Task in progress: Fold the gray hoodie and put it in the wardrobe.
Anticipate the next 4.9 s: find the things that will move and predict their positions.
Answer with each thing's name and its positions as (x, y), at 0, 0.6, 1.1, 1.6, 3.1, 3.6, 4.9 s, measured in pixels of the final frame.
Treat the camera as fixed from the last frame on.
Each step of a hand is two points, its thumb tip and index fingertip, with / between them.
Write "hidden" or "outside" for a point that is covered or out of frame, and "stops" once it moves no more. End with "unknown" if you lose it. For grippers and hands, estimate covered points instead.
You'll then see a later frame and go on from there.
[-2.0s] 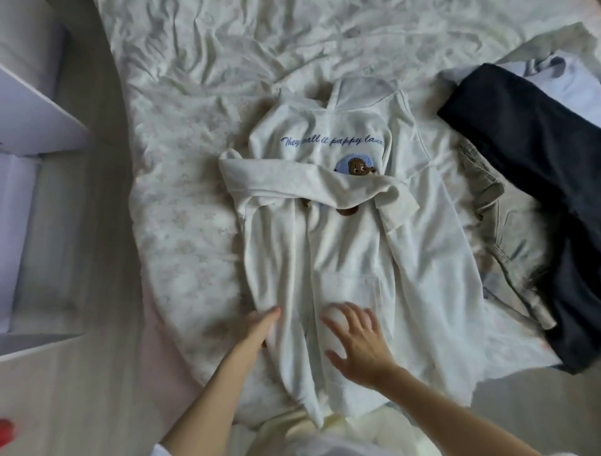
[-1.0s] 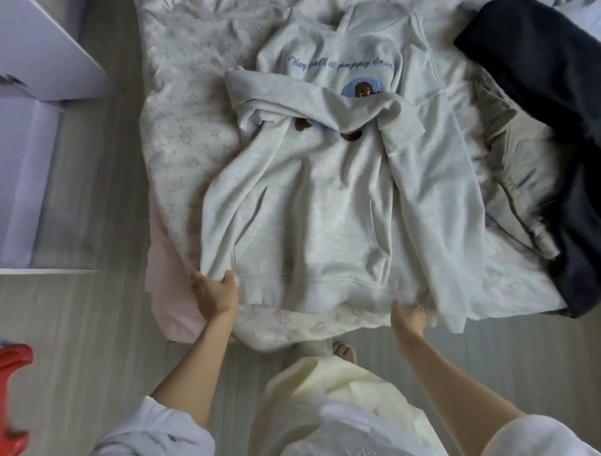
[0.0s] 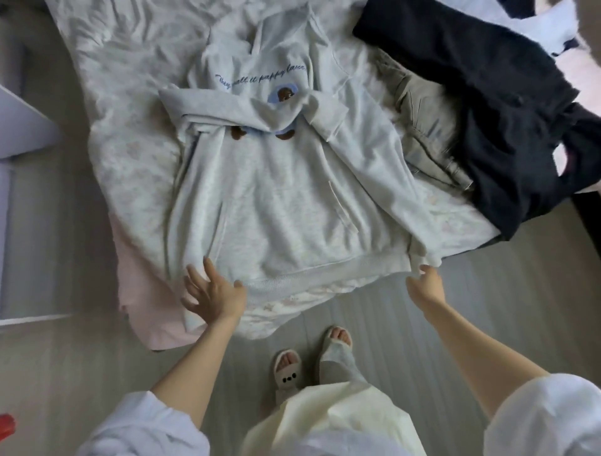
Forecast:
gray hoodie: (286, 165) (303, 149) (379, 14) (360, 45) (358, 74) (303, 119) (275, 141)
left hand: (237, 282)/(204, 259) (364, 185)/(347, 168) (430, 62)/(416, 28) (421, 65)/(415, 51) (348, 58)/(331, 56) (271, 73)/(271, 77) (187, 97)/(170, 73)
right hand: (413, 281)/(421, 268) (424, 211)/(428, 213) outside (551, 127)/(548, 139) outside outside (289, 49)/(284, 55)

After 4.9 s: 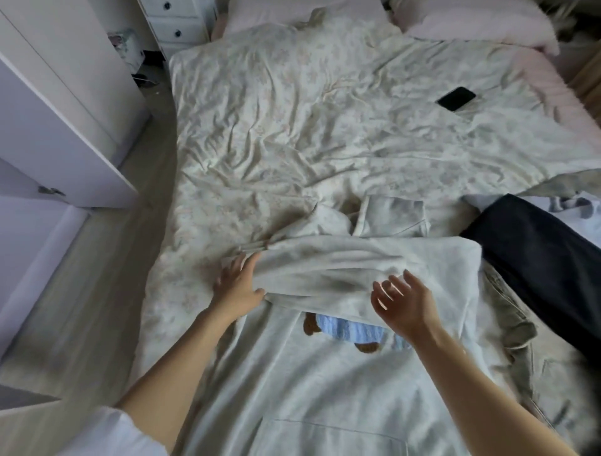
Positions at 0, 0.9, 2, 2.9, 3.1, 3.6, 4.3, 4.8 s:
gray hoodie: (343, 334) (348, 328) (352, 330) (353, 320) (355, 324) (361, 324) (358, 305) (368, 279)
left hand: (264, 284)/(256, 249) (256, 267)/(257, 269) (248, 256)/(257, 239) (276, 243)/(249, 225) (272, 239)/(238, 245) (279, 245)/(259, 220) (292, 224)/(279, 233) (333, 196)/(321, 218)
right hand: (395, 271)/(387, 276) (440, 258)/(445, 254) (382, 277)/(386, 254) (435, 269)/(469, 257) (455, 274)/(457, 288) (484, 303)/(495, 301) (431, 262)/(430, 271) (415, 191)/(414, 212)

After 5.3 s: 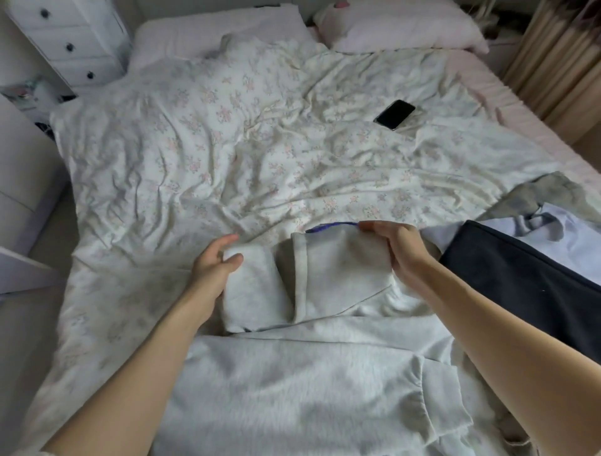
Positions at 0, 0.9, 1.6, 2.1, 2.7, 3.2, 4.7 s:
gray hoodie: (315, 367) outside outside outside outside outside outside
left hand: (248, 254)/(243, 236) (203, 360)/(218, 349) outside outside outside (236, 442)/(252, 435) (255, 372)/(244, 327)
right hand: (369, 229)/(358, 225) (423, 329)/(408, 327) outside outside outside outside/(387, 448) (372, 361)/(372, 321)

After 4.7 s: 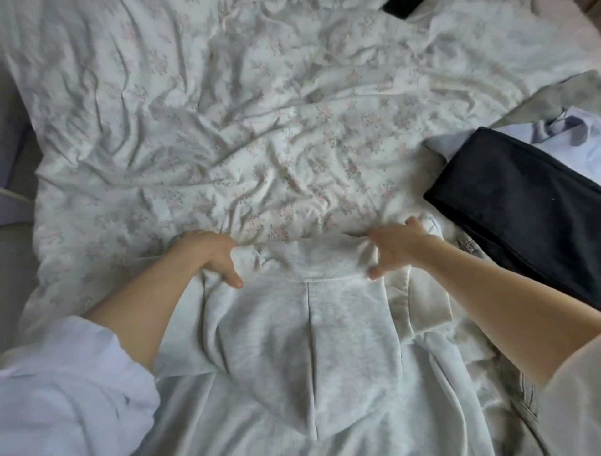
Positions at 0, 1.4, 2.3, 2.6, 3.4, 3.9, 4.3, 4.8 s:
gray hoodie: (310, 357) (305, 433) (296, 429) (294, 435) (295, 437) (299, 413) (294, 432) (297, 426)
left hand: (245, 285)/(233, 246) outside outside outside outside (112, 392)/(108, 384) (95, 340)/(103, 342) (284, 337)/(272, 309)
right hand: (364, 274)/(366, 238) outside outside outside outside outside/(254, 455) (252, 406)/(250, 351) (421, 336)/(437, 304)

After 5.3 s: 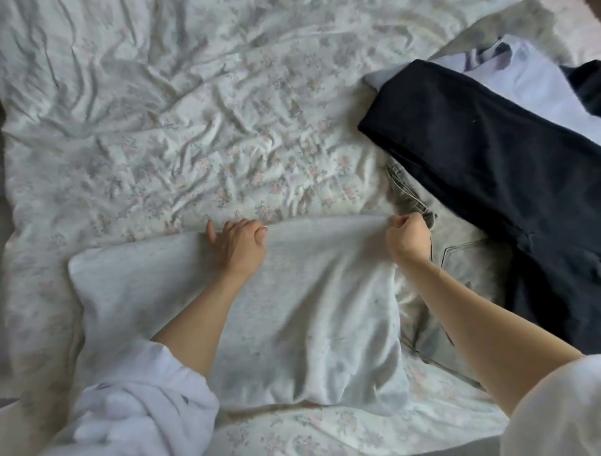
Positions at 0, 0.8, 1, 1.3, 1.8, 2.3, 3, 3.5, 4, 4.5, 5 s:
gray hoodie: (254, 315) (243, 322) (246, 326) (246, 323) (213, 347) (84, 338) (97, 351) (110, 345) (99, 352) (106, 347) (142, 331)
left hand: (256, 225)/(257, 228) (318, 358)/(293, 322) (322, 354)/(300, 311) (363, 361)/(366, 314) (255, 300)/(283, 304) outside (47, 366)/(41, 365) (28, 375)/(40, 370) (2, 253)/(19, 258) (110, 314)/(109, 281) (121, 335)/(109, 305)
right hand: (397, 217)/(398, 222) (405, 340)/(405, 351) (397, 326)/(404, 304) (368, 296)/(383, 294) (299, 303)/(293, 293) outside/(0, 334) (91, 353)/(111, 308) (105, 393)/(127, 351) (94, 314)/(112, 262) (118, 326)/(140, 280) (162, 340)/(173, 299)

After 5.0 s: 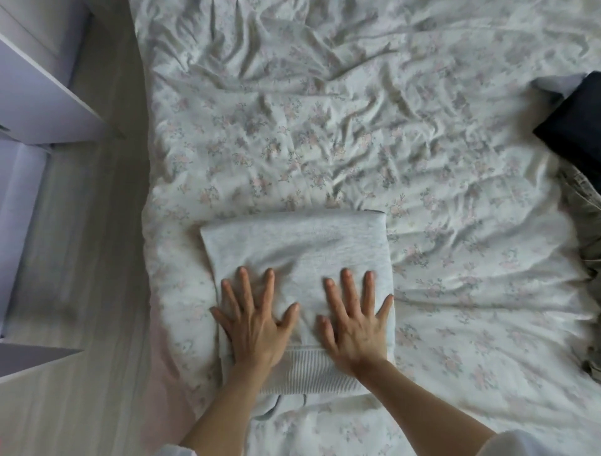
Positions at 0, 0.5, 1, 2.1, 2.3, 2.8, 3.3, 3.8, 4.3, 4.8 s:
gray hoodie: (302, 301) (305, 312) (303, 292) (303, 313) outside hidden hidden hidden hidden hidden
left hand: (296, 301)/(264, 269) (310, 249)/(297, 210) (285, 235)/(265, 210) (244, 310)/(206, 296) unknown
right hand: (320, 314)/(330, 274) (316, 247)/(318, 209) (323, 240)/(325, 213) (358, 306)/(379, 231) outside/(136, 452) unknown

